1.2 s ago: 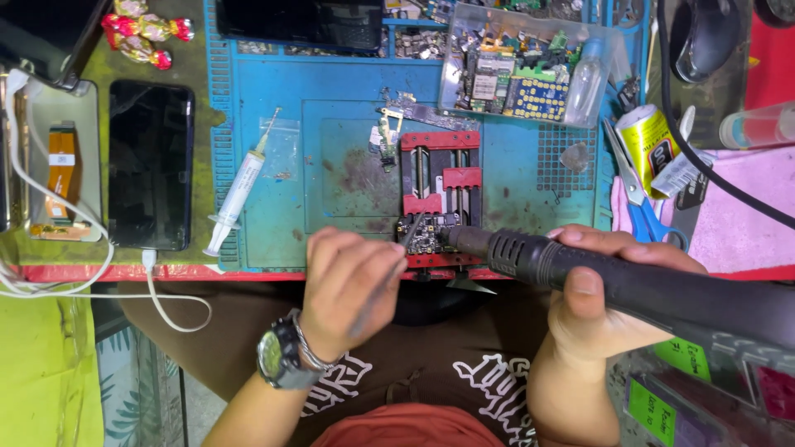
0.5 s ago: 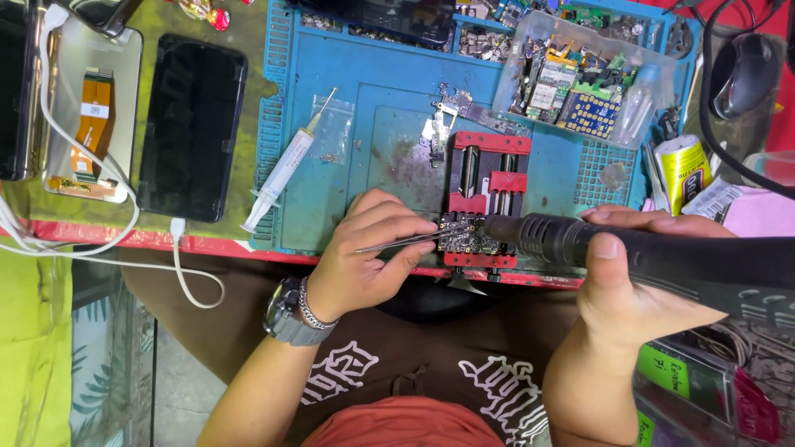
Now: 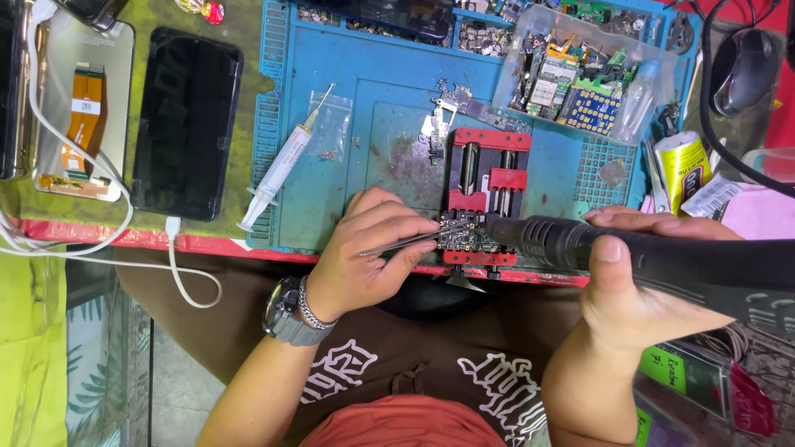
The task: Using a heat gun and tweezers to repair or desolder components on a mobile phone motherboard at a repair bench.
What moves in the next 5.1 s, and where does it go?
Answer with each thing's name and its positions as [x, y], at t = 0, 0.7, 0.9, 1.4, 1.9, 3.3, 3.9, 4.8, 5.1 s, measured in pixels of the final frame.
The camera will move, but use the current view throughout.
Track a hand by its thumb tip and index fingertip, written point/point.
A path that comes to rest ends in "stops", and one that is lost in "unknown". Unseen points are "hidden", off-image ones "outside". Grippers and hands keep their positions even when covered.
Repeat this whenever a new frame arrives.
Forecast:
black hot air gun: [646, 261] [649, 262] [651, 262] [653, 265] [655, 265] [657, 268] stops
right hand: [610, 236]/[672, 232] [612, 238]/[671, 234] [610, 238]/[671, 237] [614, 240]/[678, 236] [617, 241]/[682, 239] [620, 244]/[685, 243] [631, 254]/[695, 254] [627, 252]/[692, 249] [624, 253]/[687, 250]

